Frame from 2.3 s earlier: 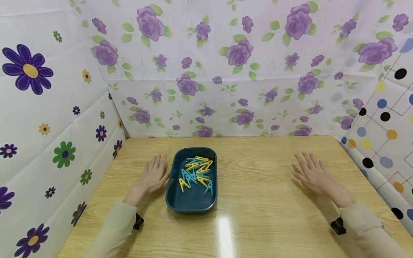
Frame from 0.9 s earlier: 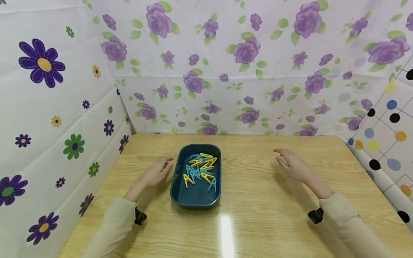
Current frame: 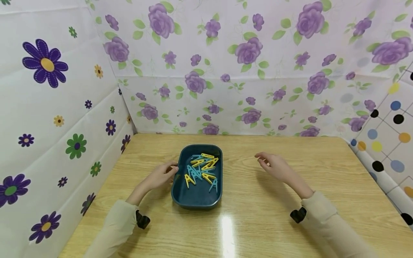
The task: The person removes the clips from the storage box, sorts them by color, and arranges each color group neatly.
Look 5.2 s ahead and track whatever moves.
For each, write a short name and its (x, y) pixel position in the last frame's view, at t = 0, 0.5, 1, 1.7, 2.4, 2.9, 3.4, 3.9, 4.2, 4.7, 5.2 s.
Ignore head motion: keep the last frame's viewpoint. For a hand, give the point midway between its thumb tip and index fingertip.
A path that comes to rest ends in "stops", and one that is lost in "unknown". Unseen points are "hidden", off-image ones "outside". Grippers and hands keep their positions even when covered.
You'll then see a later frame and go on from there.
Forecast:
right hand: (252, 158) (240, 155) (230, 158) (217, 162) (202, 172) (197, 178) (194, 178) (196, 181) (198, 183) (196, 183) (197, 177)

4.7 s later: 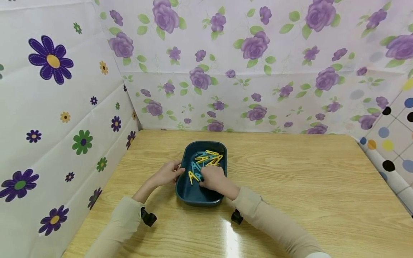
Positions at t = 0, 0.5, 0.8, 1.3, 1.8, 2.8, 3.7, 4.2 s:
blue clothespin: (199, 176) (201, 171) (204, 165) (211, 152) (223, 149) (240, 150) (248, 154) (248, 156)
right hand: (200, 180) (201, 175) (202, 166) (210, 155) (219, 153) (236, 156) (245, 160) (245, 162)

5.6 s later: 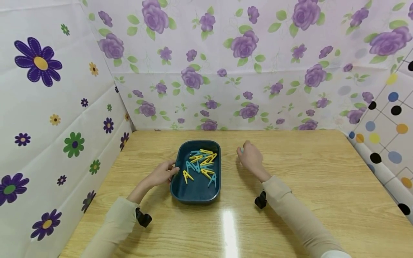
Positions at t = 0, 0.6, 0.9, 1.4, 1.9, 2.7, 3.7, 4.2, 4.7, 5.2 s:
right hand: (238, 149) (231, 141) (226, 140) (219, 143) (210, 154) (207, 165) (206, 167) (207, 169) (206, 168) (202, 162)

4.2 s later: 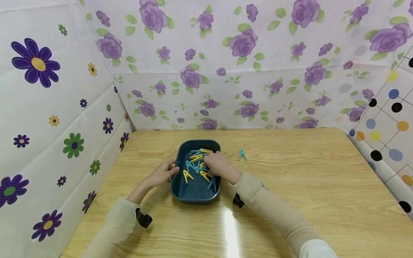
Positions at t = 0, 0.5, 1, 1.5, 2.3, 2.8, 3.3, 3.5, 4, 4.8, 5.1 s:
blue clothespin: (203, 167) (203, 166) (201, 162) (202, 152) (214, 143) (227, 143) (237, 143) (241, 145) (248, 146) (250, 150) (250, 150)
right hand: (207, 168) (206, 168) (202, 161) (201, 153) (213, 146) (225, 146) (235, 146) (238, 149) (246, 152) stops

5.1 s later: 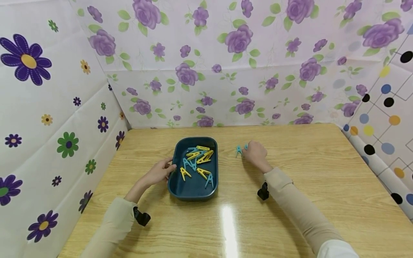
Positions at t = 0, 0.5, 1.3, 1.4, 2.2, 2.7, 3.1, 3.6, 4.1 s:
right hand: (243, 152) (244, 151) (238, 146) (236, 145) (218, 145) (211, 148) (205, 152) (203, 156) (199, 160)

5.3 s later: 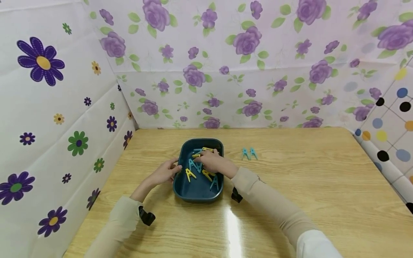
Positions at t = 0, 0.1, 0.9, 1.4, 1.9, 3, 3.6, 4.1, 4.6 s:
blue clothespin: (199, 168) (199, 168) (198, 172) (198, 172) (200, 168) (200, 158) (204, 153) (207, 153) (210, 152)
right hand: (196, 163) (196, 163) (197, 167) (197, 167) (199, 166) (202, 157) (205, 154) (209, 154) (212, 151)

